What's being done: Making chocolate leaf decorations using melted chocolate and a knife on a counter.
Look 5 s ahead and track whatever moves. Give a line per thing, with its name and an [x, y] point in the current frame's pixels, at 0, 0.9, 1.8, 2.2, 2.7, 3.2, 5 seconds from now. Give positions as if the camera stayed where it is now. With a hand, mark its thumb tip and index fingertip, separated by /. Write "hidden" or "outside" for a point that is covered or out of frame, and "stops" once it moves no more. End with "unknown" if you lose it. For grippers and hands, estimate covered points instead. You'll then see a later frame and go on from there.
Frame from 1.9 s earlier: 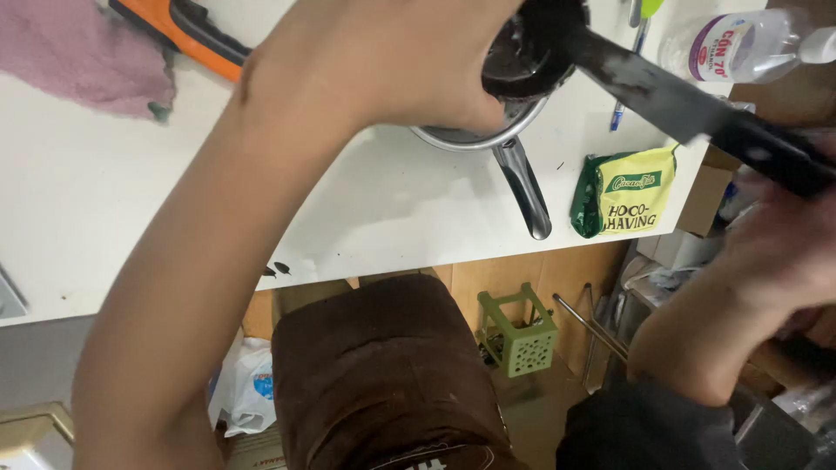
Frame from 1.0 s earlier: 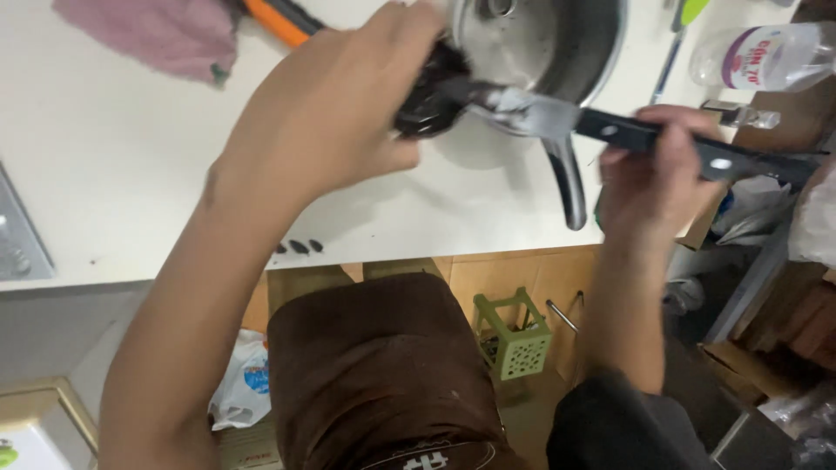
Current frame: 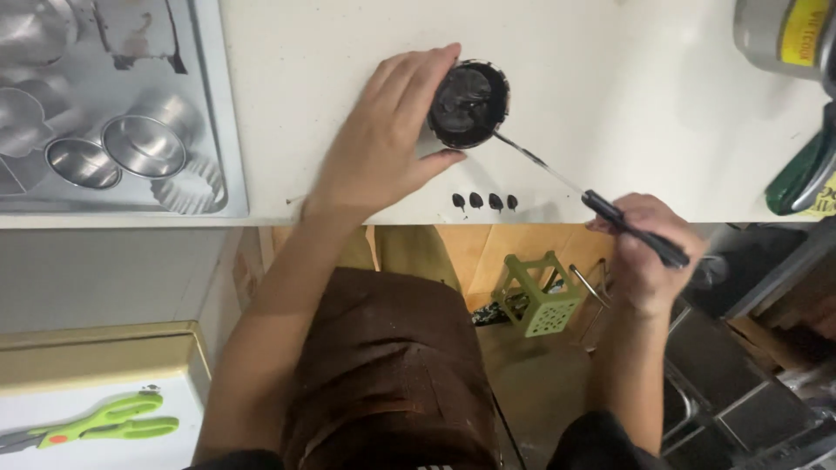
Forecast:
small metal cup of melted chocolate: [468, 104] [476, 112] [485, 113] [480, 110] [478, 110] [486, 105] [518, 109]
black-handled knife: [585, 198] [581, 189] [562, 196] [587, 213] [592, 219] [570, 216] [582, 207]
left hand: [469, 153]/[455, 45] [478, 128]/[484, 77] [480, 141]/[491, 73] [476, 131]/[484, 69] [474, 132]/[484, 69] [479, 136]/[484, 42] unknown
right hand: [620, 241]/[626, 226] [627, 236]/[620, 203] [585, 226]/[576, 205] [616, 245]/[613, 222] [620, 250]/[615, 228] [586, 243]/[581, 225] [598, 241]/[589, 215]

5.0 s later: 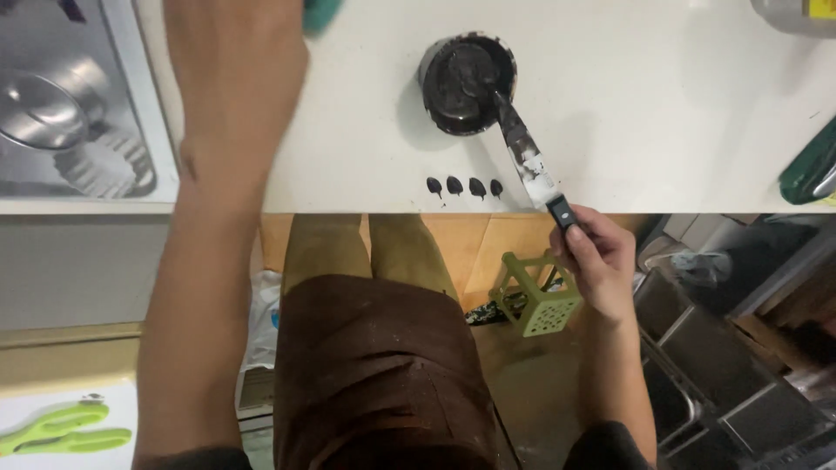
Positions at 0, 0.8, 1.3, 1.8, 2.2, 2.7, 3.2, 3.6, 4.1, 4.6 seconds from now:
black-handled knife: [553, 198] [563, 211] [551, 201] [571, 205] [587, 231] [571, 261] stops
right hand: [570, 233]/[560, 207] [580, 243]/[568, 214] [573, 221]/[551, 210] [595, 225]/[573, 214] [601, 262]/[584, 249] [569, 278]/[587, 263] stops

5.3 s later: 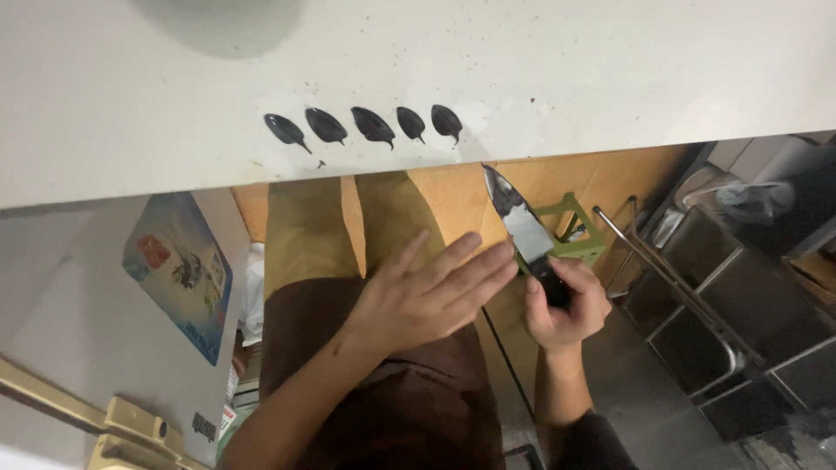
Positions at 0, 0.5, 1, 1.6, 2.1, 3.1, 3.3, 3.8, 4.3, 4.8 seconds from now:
small metal cup of melted chocolate: [232, 10] [232, 10] outside [186, 13] outside outside outside outside outside outside
black-handled knife: [538, 257] [490, 175] [445, 166] [420, 181] [432, 198] [466, 208] [483, 197] [521, 170] [503, 160] [499, 173]
left hand: [478, 284]/[515, 264] [305, 110]/outside [312, 32]/outside [312, 109]/outside [305, 75]/outside [282, 87]/outside [295, 103]/outside [287, 100]/outside [344, 58]/outside [352, 55]/outside
right hand: [532, 275]/[553, 258] [483, 208]/[503, 182] [445, 186]/[457, 166] [435, 209]/[401, 203] [451, 217]/[422, 227] [483, 229]/[453, 229] [478, 219]/[479, 194] [522, 186]/[531, 174] [560, 199]/[544, 147] [525, 194]/[504, 171]

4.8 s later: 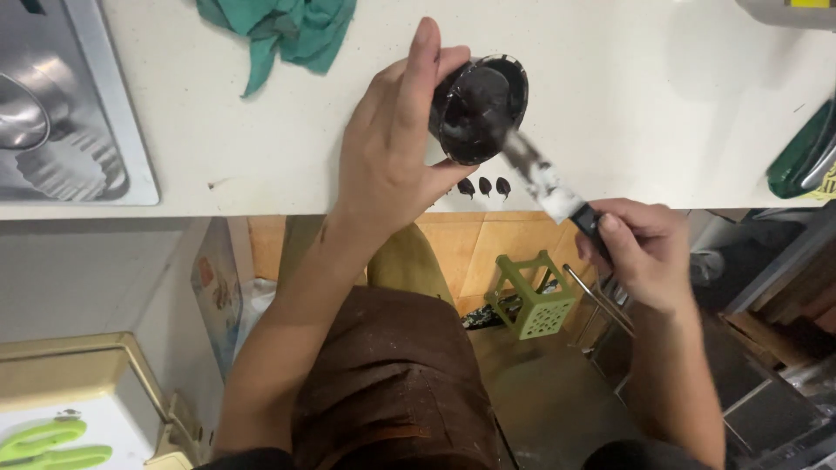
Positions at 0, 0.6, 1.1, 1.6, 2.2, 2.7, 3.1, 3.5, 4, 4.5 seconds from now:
small metal cup of melted chocolate: [478, 110] [474, 107] [453, 85] [456, 75] [451, 68] [453, 69] [464, 85] stops
black-handled knife: [577, 211] [561, 216] [536, 204] [529, 199] [540, 206] [550, 215] [563, 244] [582, 262] [575, 257] [576, 254]
left hand: [494, 130]/[428, 38] [497, 122]/[405, 32] [446, 113]/outside [468, 104]/outside [463, 100]/outside [456, 92]/outside [438, 116]/[365, 1] [490, 281]/[514, 250] [541, 266]/[569, 248] [540, 264]/[567, 248]
right hand: [598, 227]/[581, 210] [576, 232]/[564, 211] [550, 219]/[537, 206] [539, 212]/[525, 203] [553, 218]/[541, 209] [561, 229]/[552, 215] [573, 257]/[562, 244] [578, 279]/[587, 266] [566, 267]/[585, 257] [568, 263]/[585, 254]

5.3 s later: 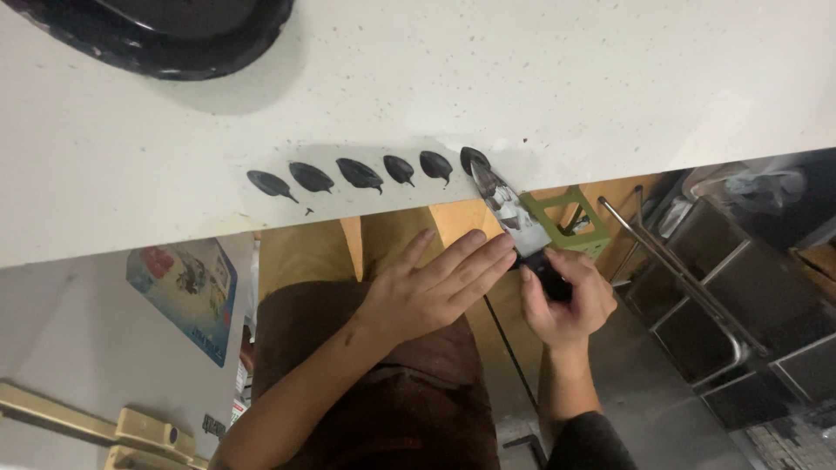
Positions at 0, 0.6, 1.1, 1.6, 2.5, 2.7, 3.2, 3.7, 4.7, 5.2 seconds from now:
small metal cup of melted chocolate: [157, 29] [157, 29] [157, 29] [157, 29] [179, 1] outside [156, 2] [209, 28] outside outside
black-handled knife: [537, 252] [538, 256] [543, 260] [553, 262] [409, 200] [418, 214] [416, 209] [404, 203] [440, 227] [446, 244]
left hand: [485, 270]/[516, 250] [485, 272]/[519, 252] [489, 274]/[524, 257] [319, 218]/[253, 173] [226, 4]/outside [266, 66]/outside [258, 53]/outside [270, 54]/outside [258, 36]/outside [264, 43]/outside
right hand: [526, 264]/[549, 252] [526, 269]/[550, 256] [531, 270]/[556, 260] [534, 281]/[561, 256] [446, 230]/[410, 200] [448, 241]/[413, 211] [431, 235]/[410, 203] [425, 227]/[400, 195] [459, 249]/[432, 232] [462, 265]/[435, 246]

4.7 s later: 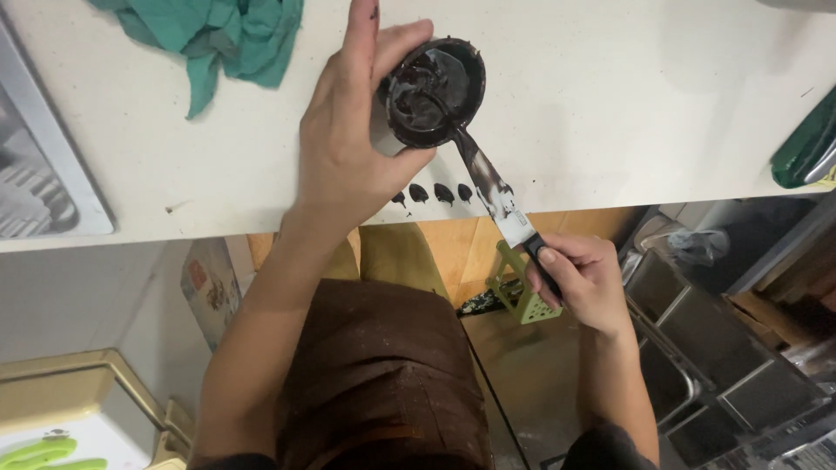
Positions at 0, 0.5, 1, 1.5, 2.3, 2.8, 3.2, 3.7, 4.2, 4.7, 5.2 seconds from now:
small metal cup of melted chocolate: [434, 93] [434, 95] [437, 94] [438, 92] [455, 117] stops
black-handled knife: [528, 239] [539, 249] [511, 228] [522, 245] [544, 270] [593, 259] [585, 255] [584, 254] [585, 255] [583, 258] [588, 262]
left hand: [449, 116]/[363, 7] [448, 119]/[361, 14] [455, 123]/[365, 18] [449, 123]/[367, 17] [383, 158]/[341, 70] [551, 279]/[592, 270] [548, 265]/[577, 246] [549, 266]/[576, 244] [547, 267]/[576, 246] [547, 267]/[576, 248] [555, 272]/[584, 254]
right hand: [542, 254]/[522, 242] [551, 263]/[531, 250] [521, 242]/[508, 219] [537, 261]/[519, 243] [561, 284]/[540, 268] [582, 270]/[598, 258] [578, 263]/[591, 253] [576, 262]/[589, 252] [577, 263]/[590, 253] [575, 266]/[588, 257] [579, 270]/[592, 260]

